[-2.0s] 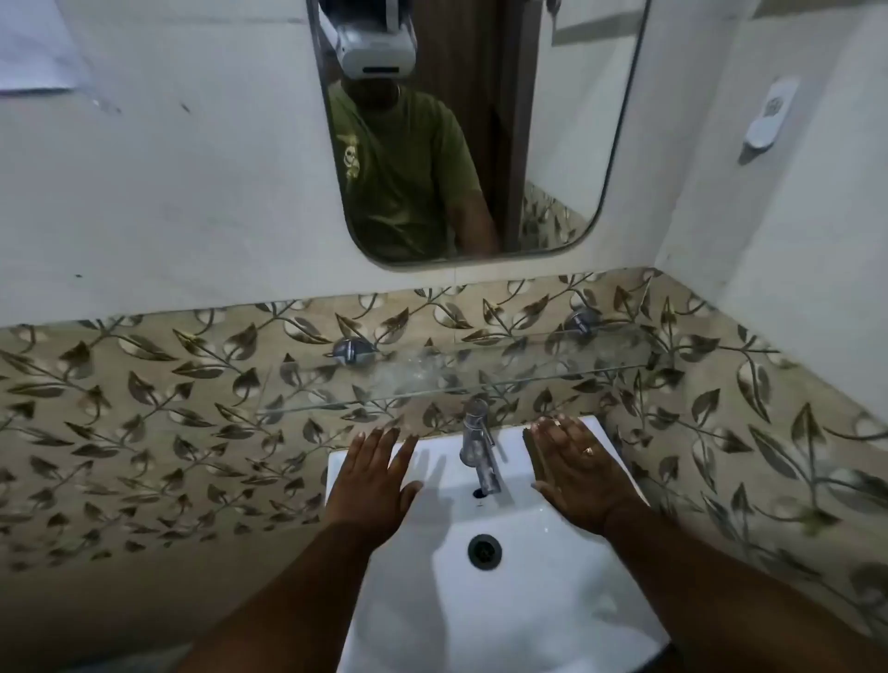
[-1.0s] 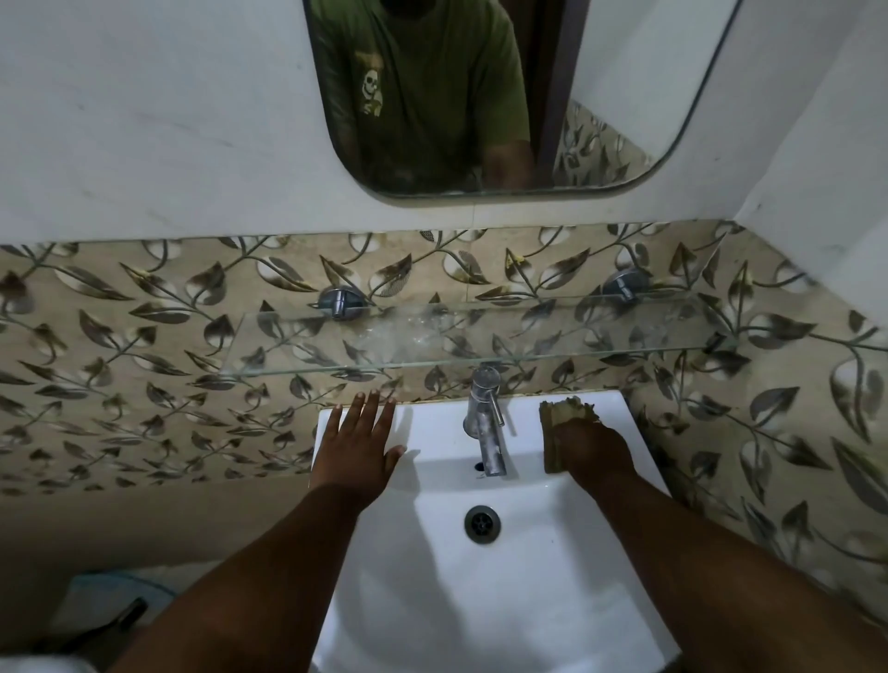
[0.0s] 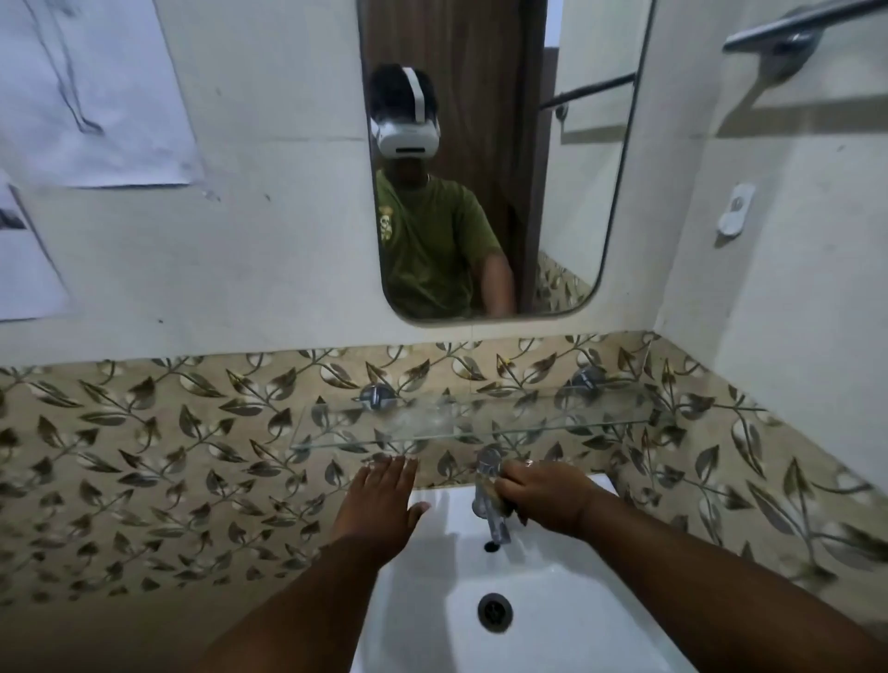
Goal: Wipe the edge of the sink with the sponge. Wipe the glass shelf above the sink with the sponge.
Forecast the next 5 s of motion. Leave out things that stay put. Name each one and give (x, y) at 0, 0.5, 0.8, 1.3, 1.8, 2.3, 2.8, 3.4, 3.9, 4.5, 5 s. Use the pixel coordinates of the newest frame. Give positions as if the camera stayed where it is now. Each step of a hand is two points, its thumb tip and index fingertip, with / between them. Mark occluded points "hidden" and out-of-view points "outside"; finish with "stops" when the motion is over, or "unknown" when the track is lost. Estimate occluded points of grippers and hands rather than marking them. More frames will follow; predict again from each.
olive-green sponge cloth: (505, 490) (419, 417) (417, 387) (387, 410) (365, 428) (384, 415) (417, 407) (427, 400) (460, 404) (494, 396) (523, 405)
left hand: (427, 498)/(408, 460) (387, 475)/(387, 428) (361, 438)/(323, 378) (382, 453)/(345, 394) (375, 452)/(347, 396) (377, 454)/(346, 397) (378, 454)/(346, 399) (377, 458)/(347, 405) (376, 456)/(350, 403) (375, 457)/(346, 407) (375, 457)/(346, 410)
right hand: (534, 509)/(516, 496) (440, 427)/(433, 415) (434, 394)/(417, 375) (399, 402)/(376, 394) (361, 431)/(370, 411) (381, 411)/(380, 409) (411, 409)/(414, 412) (423, 410)/(424, 406) (459, 413)/(452, 406) (494, 409)/(488, 400) (524, 420)/(517, 409)

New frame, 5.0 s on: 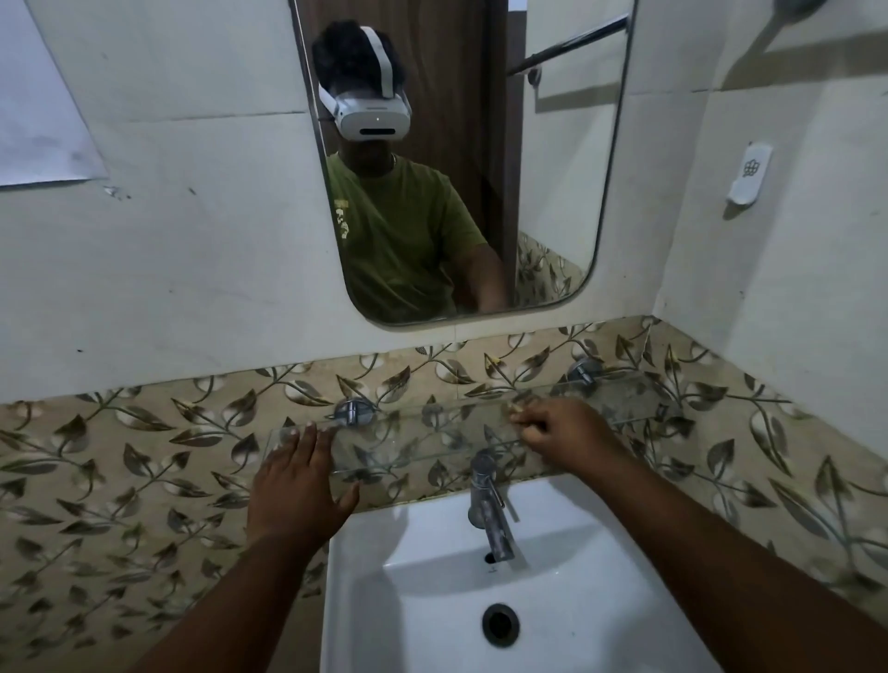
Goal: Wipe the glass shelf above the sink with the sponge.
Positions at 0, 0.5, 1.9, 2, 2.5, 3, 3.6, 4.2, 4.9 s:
olive-green sponge cloth: (519, 412) (525, 421) (592, 400) (585, 392) (597, 386) (608, 405) (459, 511) (355, 453) (369, 446)
left hand: (357, 487)/(319, 434) (353, 490)/(317, 439) (353, 493)/(317, 448) (354, 493)/(320, 446) (354, 493)/(320, 448) (352, 492)/(319, 448) (367, 477)/(325, 431) (352, 470)/(327, 421) (347, 471)/(328, 420)
right hand: (522, 430)/(512, 418) (533, 445)/(521, 427) (590, 410)/(584, 402) (586, 404)/(588, 406) (598, 399)/(603, 407) (609, 421)/(602, 405) (488, 508)/(460, 494) (378, 460)/(332, 449) (419, 450)/(366, 444)

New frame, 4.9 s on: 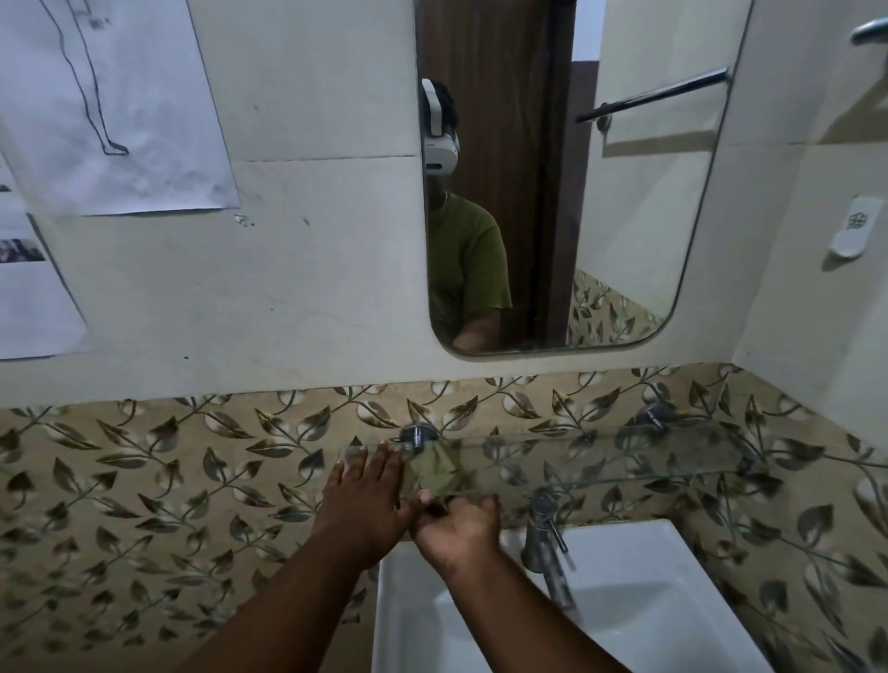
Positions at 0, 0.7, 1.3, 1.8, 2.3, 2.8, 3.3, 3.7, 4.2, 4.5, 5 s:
olive-green sponge cloth: (434, 472) (499, 489) (545, 497) (552, 499) (556, 490) (571, 466) (624, 461) (691, 475) (709, 476) (671, 463) (709, 454)
right hand: (484, 481)/(431, 470) (558, 497)/(506, 477) (613, 515)/(561, 484) (614, 514)/(566, 490) (605, 498)/(563, 480) (623, 482)/(578, 453) (674, 470)/(629, 444) (751, 507)/(704, 469) (751, 500)/(719, 462) (712, 476)/(682, 446) (726, 476)/(711, 443)

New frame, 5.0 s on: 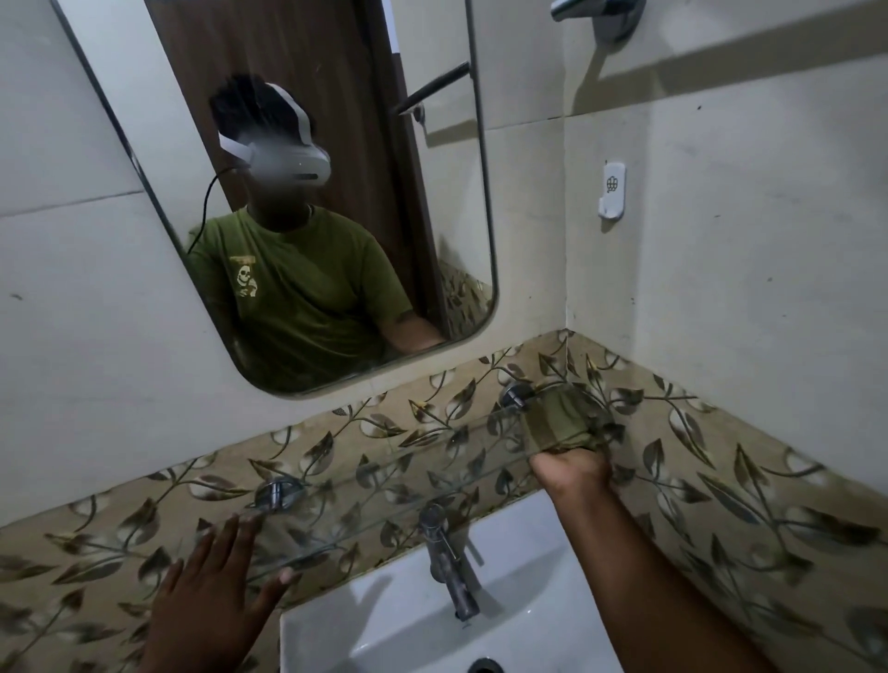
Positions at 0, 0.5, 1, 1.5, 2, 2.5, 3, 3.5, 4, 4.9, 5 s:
olive-green sponge cloth: (563, 420) (545, 439) (523, 494) (313, 519) (280, 537) (314, 508) (363, 481) (412, 456) (467, 441) (520, 433) (542, 420)
left hand: (281, 570)/(245, 506) (281, 569)/(244, 511) (285, 565)/(247, 520) (267, 576)/(244, 513) (298, 604)/(241, 517) (300, 598)/(242, 513) stops
right hand: (582, 436)/(563, 410) (588, 438)/(547, 421) (542, 471)/(509, 468) (351, 489)/(365, 476) (283, 541)/(277, 507) (320, 523)/(318, 486) (366, 491)/(364, 459) (413, 462)/(412, 432) (466, 446)/(465, 415) (509, 449)/(517, 416) (504, 442)/(539, 404)

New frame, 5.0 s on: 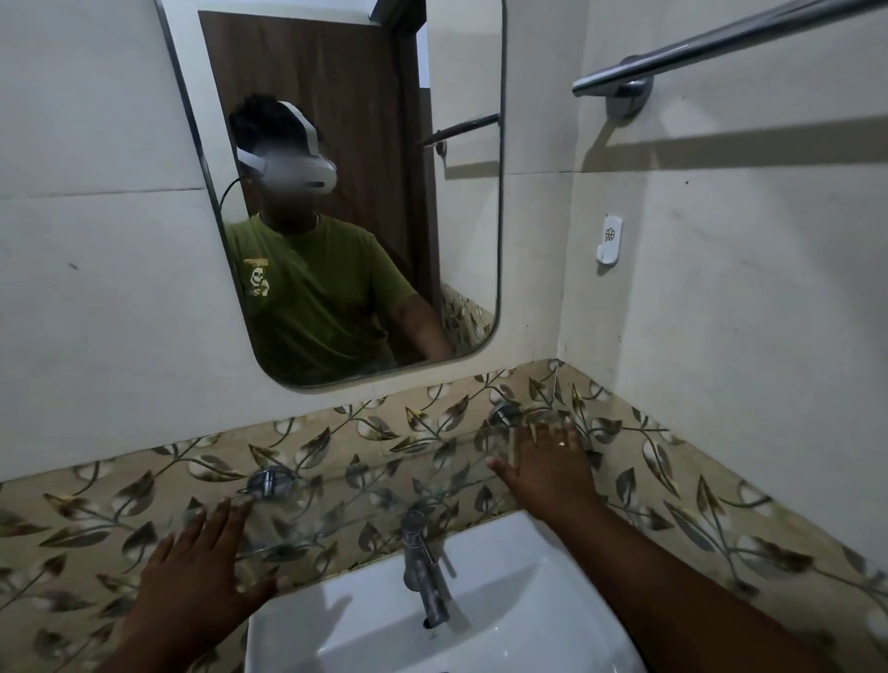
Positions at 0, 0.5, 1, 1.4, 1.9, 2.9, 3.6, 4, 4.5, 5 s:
olive-green sponge cloth: (527, 438) (532, 428) (477, 457) (353, 503) (397, 653) (555, 493) (483, 613) (388, 489) (283, 532) (322, 520)
left hand: (284, 576)/(238, 498) (282, 567)/(237, 501) (274, 584)/(238, 515) (264, 599)/(236, 517) (257, 593)/(235, 505) (264, 589)/(241, 502) (263, 589)/(237, 504) (268, 581)/(236, 500) stops
right hand: (491, 454)/(525, 424) (484, 446)/(528, 412) (442, 476)/(476, 429) (336, 507)/(347, 508) (415, 574)/(387, 614) (599, 487)/(554, 462) (495, 571)/(465, 575) (384, 474)/(389, 452) (289, 557)/(283, 540) (339, 543)/(322, 533)

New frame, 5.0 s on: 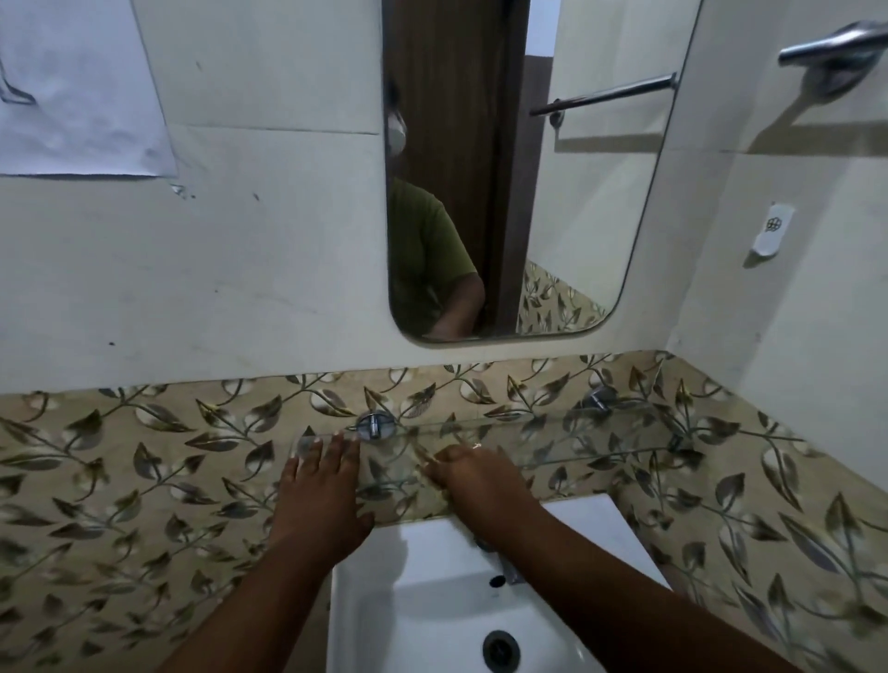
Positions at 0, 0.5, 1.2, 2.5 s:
olive-green sponge cloth: (431, 466) (543, 456) (506, 516) hidden
right hand: (447, 490)/(431, 478) (555, 463)/(537, 457) (514, 532)/(496, 520) unknown

